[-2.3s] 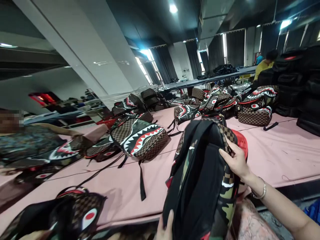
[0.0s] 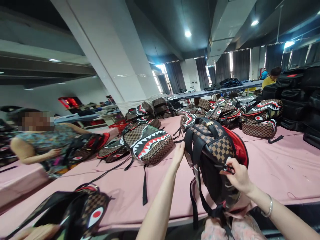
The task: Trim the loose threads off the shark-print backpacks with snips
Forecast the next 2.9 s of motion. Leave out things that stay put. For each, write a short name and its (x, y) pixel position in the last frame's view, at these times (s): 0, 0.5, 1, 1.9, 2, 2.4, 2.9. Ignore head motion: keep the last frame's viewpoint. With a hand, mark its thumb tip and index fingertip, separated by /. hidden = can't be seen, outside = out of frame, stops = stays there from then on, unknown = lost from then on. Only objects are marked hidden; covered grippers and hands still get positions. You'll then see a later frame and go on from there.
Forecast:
checkered and camouflage shark-print backpack: (216, 163) (215, 156) (216, 158) (215, 158) (215, 158) (218, 154) (227, 151)
small thread snips: (227, 169) (242, 137) (237, 148) (225, 140) (225, 140) (242, 162) hidden
left hand: (185, 140)/(187, 148) (229, 176)/(235, 164) (203, 159)/(204, 157) (209, 141)/(211, 140) (208, 140)/(210, 140) (203, 177)/(198, 172) (215, 185)/(217, 195)
right hand: (223, 168)/(227, 163) (240, 136)/(240, 136) (233, 148)/(234, 144) (220, 142)/(220, 140) (220, 141)/(220, 140) (238, 165)/(241, 161) (240, 171)/(243, 159)

